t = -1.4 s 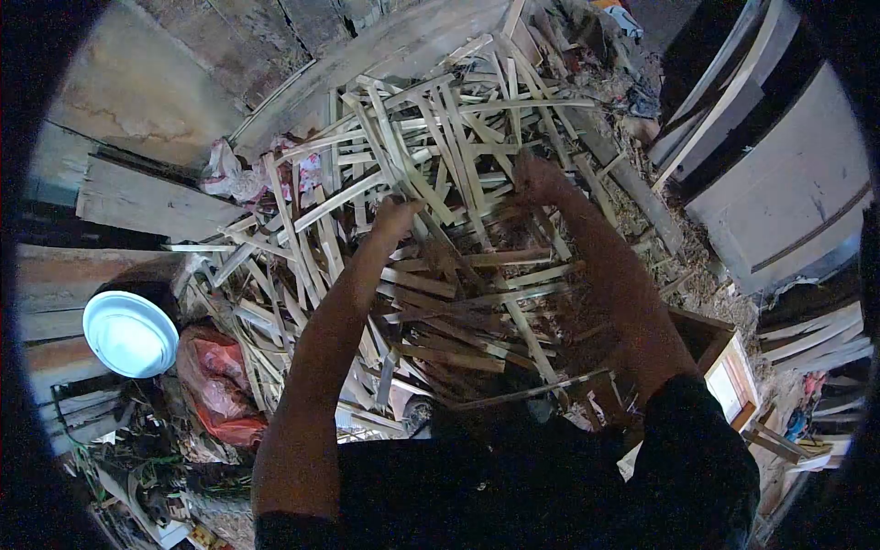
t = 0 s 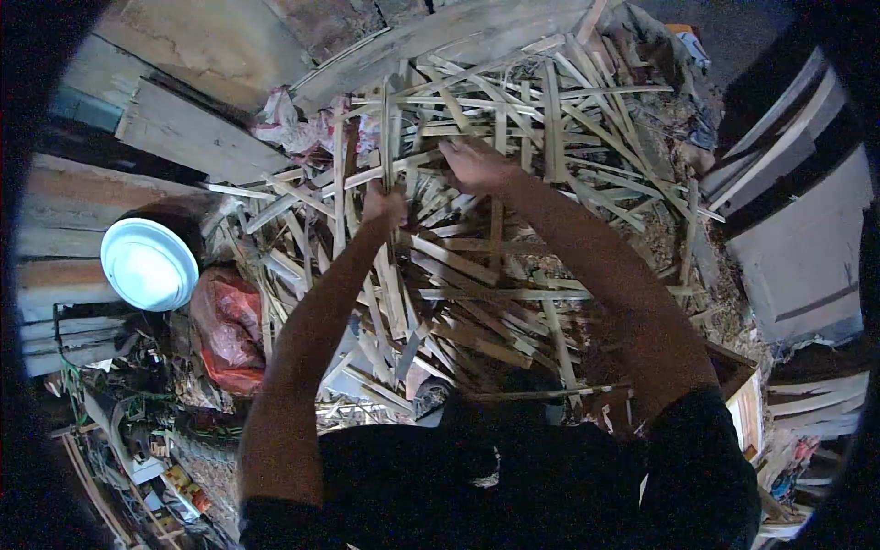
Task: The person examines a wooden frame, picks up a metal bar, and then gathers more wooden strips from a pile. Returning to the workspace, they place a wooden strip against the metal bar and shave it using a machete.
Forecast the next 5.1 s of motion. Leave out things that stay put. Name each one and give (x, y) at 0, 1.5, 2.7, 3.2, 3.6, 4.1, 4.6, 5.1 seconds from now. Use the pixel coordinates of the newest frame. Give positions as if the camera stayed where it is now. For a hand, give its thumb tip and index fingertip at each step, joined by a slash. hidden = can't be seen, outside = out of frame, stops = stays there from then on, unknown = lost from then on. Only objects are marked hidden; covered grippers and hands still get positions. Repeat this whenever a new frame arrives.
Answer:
pale wooden slat: hidden hidden hidden (409, 253) (469, 206) (485, 160) (487, 132) (486, 145)
bunch of pale wooden strips: (389, 192) (378, 231) (398, 240) (388, 242) (371, 257) (381, 241) (384, 246) (378, 238)
left hand: (400, 181)/(390, 183) (377, 233)/(364, 228) (399, 240)/(401, 233) (401, 262)/(393, 257) (359, 253)/(358, 258) (381, 238)/(372, 230) (395, 229)/(391, 228) (411, 284)/(409, 267)
right hand: (448, 177)/(449, 146) (548, 244)/(544, 233) (432, 216)/(447, 200) (415, 264)/(409, 246) (460, 215)/(465, 205) (457, 134)/(450, 139) (479, 80)/(494, 63) (508, 205)/(507, 181)

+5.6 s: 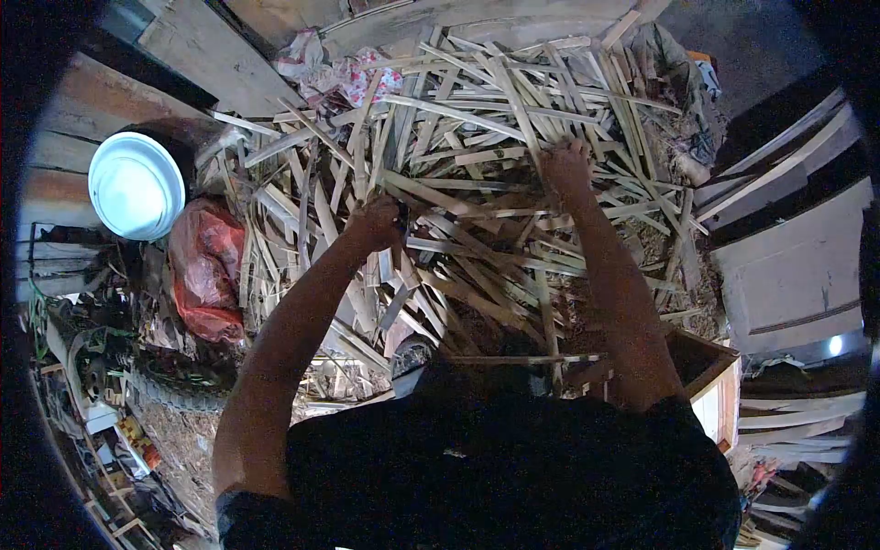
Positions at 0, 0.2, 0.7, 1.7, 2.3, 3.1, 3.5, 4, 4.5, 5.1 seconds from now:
long grey wooden strip: hidden hidden hidden hidden hidden (415, 69) (405, 77) (403, 64) (401, 42) hidden
weathered flat wooden strip: hidden hidden hidden (413, 75) (412, 88) (334, 85) (323, 69) (320, 59) (320, 75) hidden
bunch of pale wooden strips: (378, 186) (376, 187) (368, 199) (343, 167) (343, 167) hidden hidden hidden hidden hidden
left hand: (396, 234)/(396, 214) (392, 227)/(388, 192) (376, 211)/(375, 204) (413, 155)/(391, 138) (392, 142)/(389, 138) (337, 93)/(336, 97) (333, 99)/(331, 101) (333, 116)/(337, 114) (322, 111)/(330, 112) (298, 3)/(308, 3)
right hand: (541, 159)/(559, 141) (546, 166)/(562, 144) (554, 148)/(559, 147) (429, 156)/(434, 145) (428, 147)/(432, 141) (407, 147)/(407, 146) (395, 145)/(401, 124) (404, 131)/(405, 127) (417, 66)/(404, 71) outside

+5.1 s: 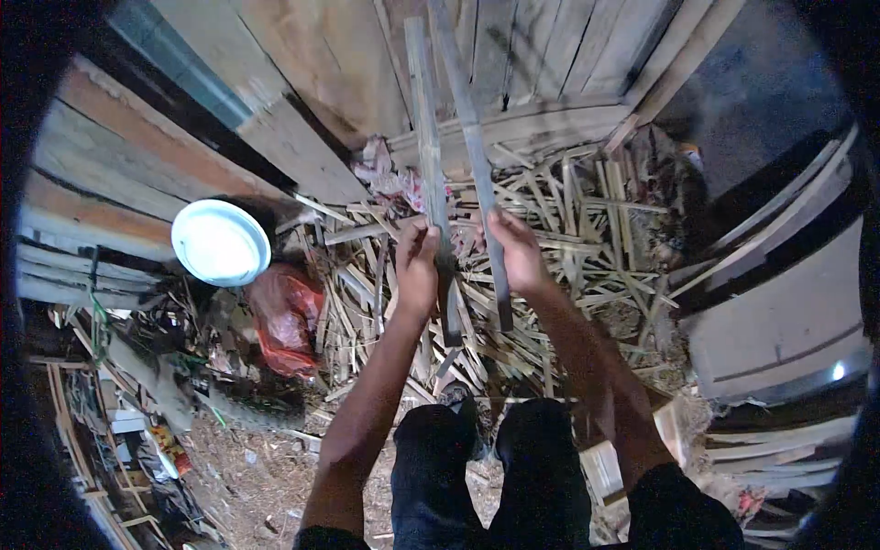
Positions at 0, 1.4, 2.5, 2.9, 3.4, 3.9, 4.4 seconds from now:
long grey wooden strip: (478, 162) hidden hidden hidden outside outside outside
weathered flat wooden strip: (433, 181) hidden hidden outside outside outside outside

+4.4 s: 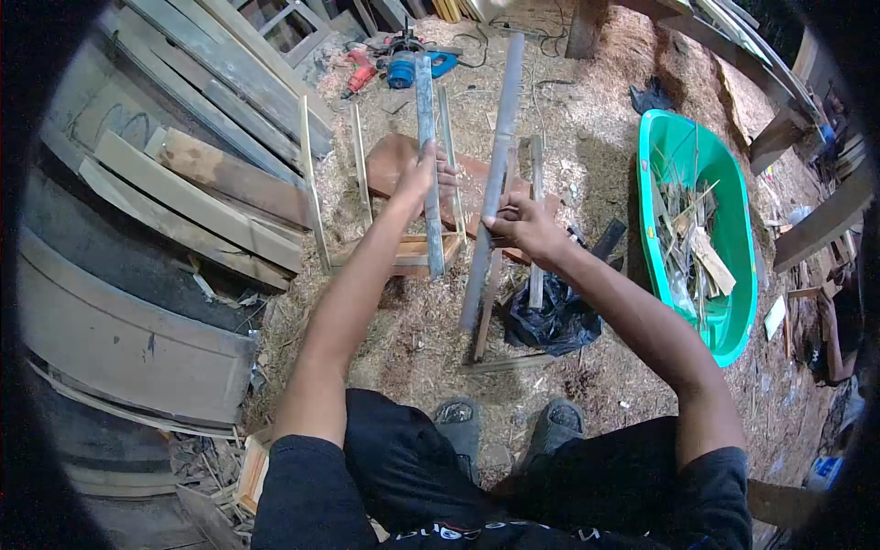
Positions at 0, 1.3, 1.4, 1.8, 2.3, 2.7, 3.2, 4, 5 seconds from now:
long grey wooden strip: (496, 179) (452, 110) (470, 99) (493, 133) (495, 127) (522, 94) (509, 104) (443, 153) (445, 153)
left hand: (433, 137)/(446, 159) (432, 126)/(437, 122) (418, 123)/(431, 123) (414, 118)/(435, 134) (418, 121)/(437, 137) (445, 153)/(444, 157) (430, 140)/(438, 149) stops
right hand: (486, 218)/(488, 212) (493, 143)/(506, 142) (512, 130)/(525, 124) (550, 144)/(556, 130) (472, 122)/(463, 135) (525, 86)/(521, 89) (512, 129)/(499, 139) (443, 174)/(442, 177) (440, 160)/(436, 161)

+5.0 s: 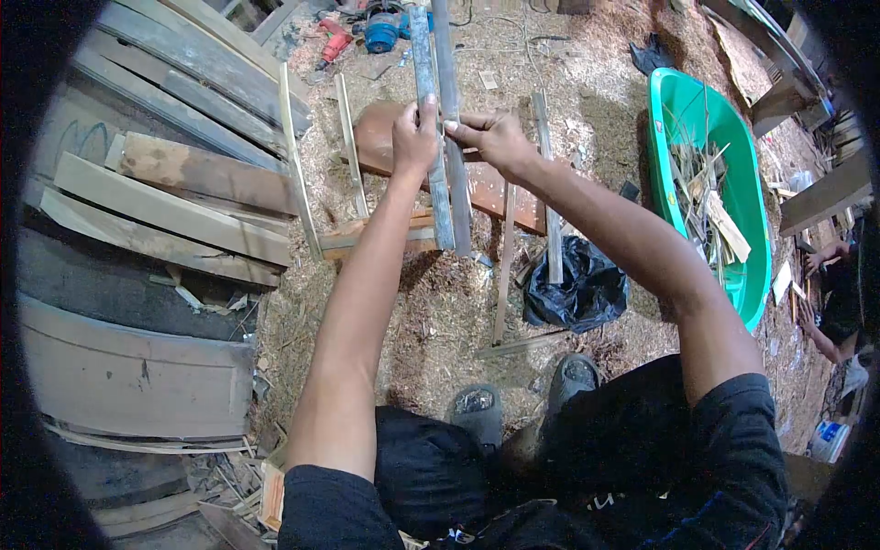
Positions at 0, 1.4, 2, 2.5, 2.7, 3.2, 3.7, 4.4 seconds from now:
long grey wooden strip: (451, 117) (485, 121) (508, 182) (492, 188) (482, 192) (466, 194) (488, 161) (504, 158)
weathered flat wooden strip: (549, 192) (549, 192) (549, 192) (549, 192) (549, 192) (549, 192) (547, 159) (608, 151)
wooden frame with four legs: (381, 231) (392, 233) (374, 248) (355, 256) (355, 249) stops
thin brown wooden strip: (506, 247) (506, 247) (506, 247) (506, 247) (506, 247) (506, 247) (535, 179) (631, 152)
left hand: (431, 95)/(437, 112) (426, 112)/(442, 132) (392, 227)/(418, 245) (401, 264)/(400, 264) (463, 262)/(453, 250) (485, 205)/(497, 184) (520, 168)/(496, 146) (537, 167)/(508, 150)
right hand: (447, 125)/(441, 126) (481, 122)/(475, 128) (501, 200)/(512, 196) (487, 205)/(497, 203) (488, 203)/(486, 200) (579, 192)/(574, 195) (515, 224)/(564, 202) (591, 174)/(602, 177)

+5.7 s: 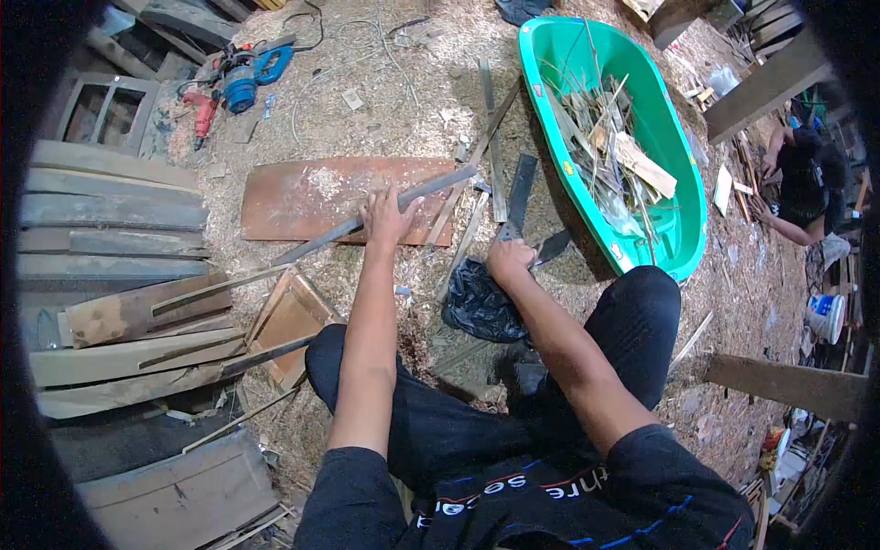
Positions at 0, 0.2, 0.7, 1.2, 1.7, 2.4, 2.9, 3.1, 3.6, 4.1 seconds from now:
long grey wooden strip: (377, 212) (363, 216) (349, 216) (319, 220) (318, 220) (321, 220) (315, 212) stops
machete: (517, 206) (518, 205) (528, 204) (429, 179) (434, 208) (481, 215) (422, 167) (417, 168) stops
left hand: (420, 202)/(394, 189) (406, 204)/(382, 192) (409, 198)/(400, 178) (376, 191)/(369, 178) (397, 185)/(395, 174) (399, 184)/(394, 173) (385, 158)/(379, 149) stops
right hand: (494, 252)/(502, 250) (485, 251)/(500, 251) (500, 240)/(514, 247) (444, 219)/(443, 223) (443, 241)/(446, 255) (484, 247)/(479, 261) (427, 193)/(434, 199) (424, 184)/(427, 194) (423, 189)/(427, 201) (422, 187)/(429, 204)

